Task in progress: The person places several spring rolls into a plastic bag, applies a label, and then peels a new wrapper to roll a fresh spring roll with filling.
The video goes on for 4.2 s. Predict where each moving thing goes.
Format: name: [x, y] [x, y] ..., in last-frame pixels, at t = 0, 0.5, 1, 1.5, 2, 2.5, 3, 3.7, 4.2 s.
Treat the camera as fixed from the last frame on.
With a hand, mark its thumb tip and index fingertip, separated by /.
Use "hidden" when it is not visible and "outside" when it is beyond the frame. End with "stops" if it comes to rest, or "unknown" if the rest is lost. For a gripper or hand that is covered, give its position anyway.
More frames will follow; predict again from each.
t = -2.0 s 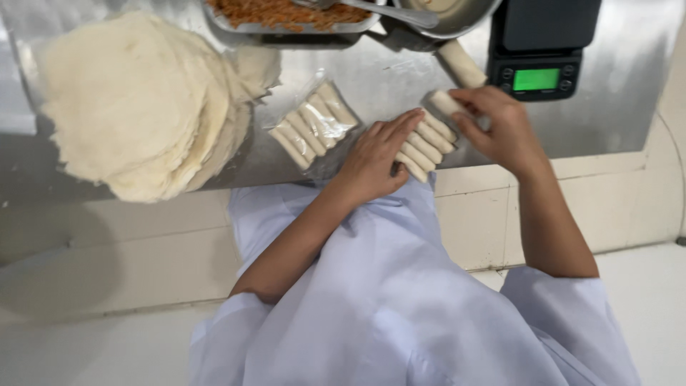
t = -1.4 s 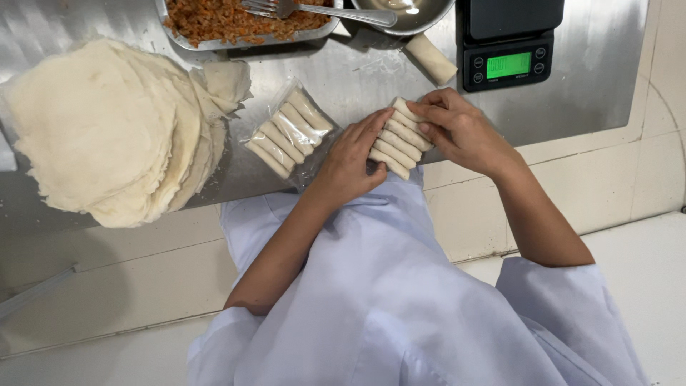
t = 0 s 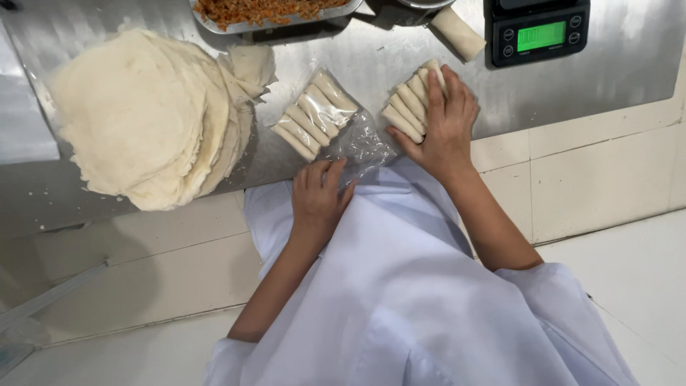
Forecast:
bunch of spring rolls: [414, 103] [414, 105] [435, 126] [380, 178] [424, 150] [372, 146] [363, 145] [349, 140] [349, 134]
clear plastic bag of spring rolls: [329, 123] [314, 115] [321, 103] [321, 105] [326, 104] [319, 101] [322, 104] [323, 109] [334, 106]
left hand: [355, 178]/[341, 161] [280, 121]/[288, 115] [347, 163]/[335, 143] [345, 160]/[336, 155] [355, 155]/[344, 147] [344, 171]/[339, 166] [344, 173]/[344, 171] [382, 161]/[364, 145] [350, 175]/[331, 160]
right hand: [387, 128]/[431, 75] [387, 125]/[428, 75] [410, 147]/[445, 98] [372, 206]/[374, 151] [409, 180]/[429, 127] [361, 174]/[373, 130] [352, 168]/[371, 131] [382, 134]/[385, 135] [370, 168]/[367, 147]

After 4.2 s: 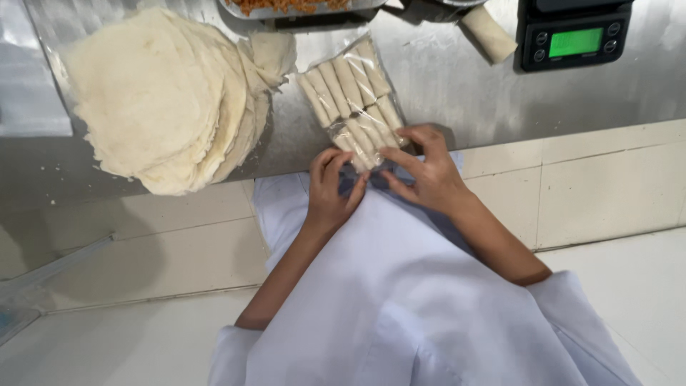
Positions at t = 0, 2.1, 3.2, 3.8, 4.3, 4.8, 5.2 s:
clear plastic bag of spring rolls: [354, 104] [353, 113] [356, 106] [361, 107] [354, 111] [364, 112] [598, 57]
colorful printed label: hidden hidden [398, 173] [383, 135] [366, 125] [382, 128] [623, 91]
thin stack of round wrappers: hidden hidden hidden hidden hidden [156, 97] [169, 85]
left hand: [364, 174]/[346, 158] [356, 182]/[353, 178] [371, 175]/[368, 171] [388, 180]/[387, 182] [392, 186]/[388, 183] [221, 115]/[185, 104] [195, 98]/[180, 89]

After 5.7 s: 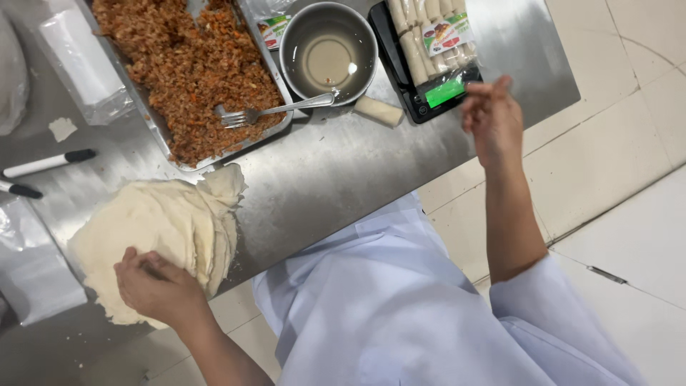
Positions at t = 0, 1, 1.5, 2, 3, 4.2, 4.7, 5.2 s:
clear plastic bag of spring rolls: [434, 32] [433, 40] [475, 8] hidden hidden hidden hidden hidden
colorful printed label: [446, 34] [447, 39] [495, 6] hidden hidden hidden hidden hidden
thin stack of round wrappers: [139, 244] [298, 203] [302, 195] [296, 201] [296, 201] [308, 208] stops
left hand: [146, 258]/[150, 258] [267, 224]/[262, 210] [268, 214]/[266, 200] [259, 232]/[271, 219] [275, 253]/[277, 236] [291, 246]/[294, 238] [282, 260]/[290, 241] [285, 243]/[279, 235]
right hand: [506, 78]/[467, 90] [459, 57]/[453, 79] [549, 0]/[543, 24] outside [293, 257]/[295, 232] unknown

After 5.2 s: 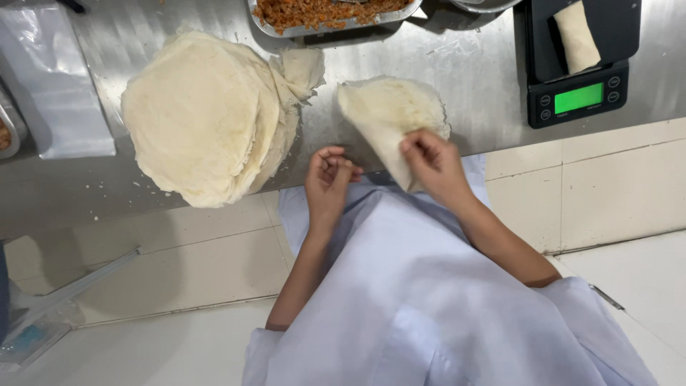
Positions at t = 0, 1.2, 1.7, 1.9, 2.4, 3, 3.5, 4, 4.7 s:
thin stack of round wrappers: [397, 122] [380, 127] [473, 102] [563, 128] [203, 84] [204, 119] stops
single thin spring roll wrapper: hidden [366, 174] [345, 135] [358, 147] [348, 119] [383, 164] [381, 104] [372, 104] [372, 104]
torn wrapper scrap: [300, 70] [300, 70] [300, 70] [300, 70] [300, 70] [312, 72] [482, 85] [403, 123] [508, 64]
left hand: [352, 160]/[345, 150] [347, 132]/[332, 115] [298, 128]/[302, 132] [306, 129]/[313, 140] [330, 149]/[316, 131] [359, 164]/[367, 143] [344, 63]/[338, 45] [373, 121]/[371, 113] [366, 130]/[381, 108]
right hand: [402, 145]/[397, 147] [365, 133]/[367, 121] [525, 79]/[511, 65] outside/[666, 1] [209, 181]/[196, 167] [339, 68]/[339, 52] [497, 73]/[499, 55] [423, 105]/[423, 92] [531, 48]/[541, 34]

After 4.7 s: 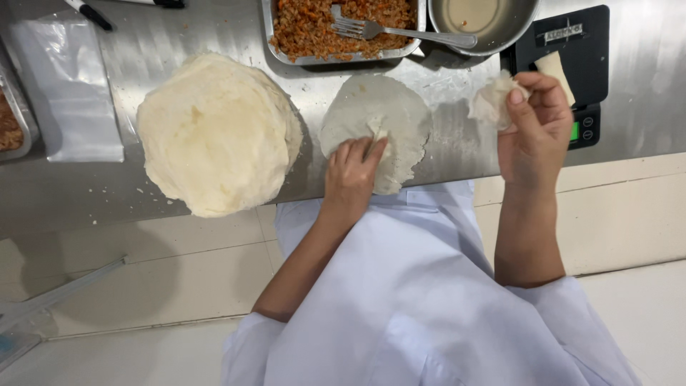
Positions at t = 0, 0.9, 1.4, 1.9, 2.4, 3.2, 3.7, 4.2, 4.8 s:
torn wrapper scrap: [494, 103] [421, 150] [318, 142] [221, 134] stops
metal fork: [404, 33] [404, 33] [404, 33] [396, 31] outside [377, 30] [416, 107] [415, 151] [437, 134]
portion of orange filling: hidden hidden hidden hidden hidden hidden [363, 117] [366, 156] [371, 161]
left hand: [366, 153]/[381, 134] [407, 159]/[409, 153] [356, 161]/[366, 162] [371, 147]/[367, 122] [382, 155]/[385, 145] [354, 165]/[360, 152] [375, 195]/[369, 184] [372, 190]/[371, 181] [368, 183]/[371, 181]
right hand: [514, 91]/[523, 79] [418, 139]/[418, 128] [308, 89]/[297, 83] [412, 35]/[417, 23] outside [386, 30]/[381, 26] [442, 108]/[434, 102] [442, 153]/[434, 151] [480, 124]/[467, 130]

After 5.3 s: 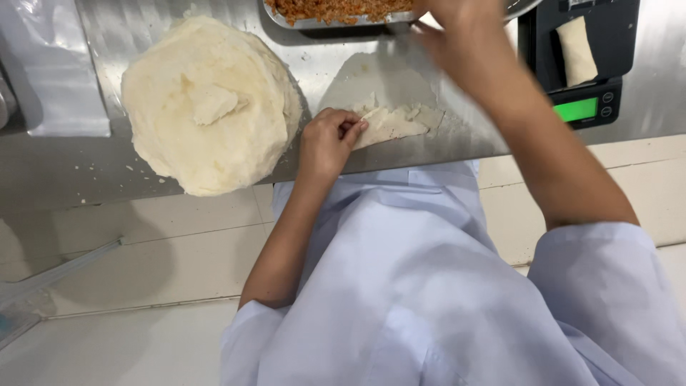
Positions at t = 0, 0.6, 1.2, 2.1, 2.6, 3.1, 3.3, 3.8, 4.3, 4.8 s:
single thin spring roll wrapper: [384, 107] [377, 103] [370, 99] [369, 91] [366, 90] [367, 91] [364, 86] [362, 85] [401, 120] [364, 104]
metal fork: [444, 60] outside stops
left hand: [364, 123]/[359, 122] [363, 122]/[353, 123] [382, 126]/[383, 117] [377, 131]/[373, 123] [364, 101]/[358, 88] [360, 97]/[351, 96] [357, 88]/[341, 81] [355, 106]/[347, 86] [405, 111]/[409, 99] [367, 92]/[375, 73]

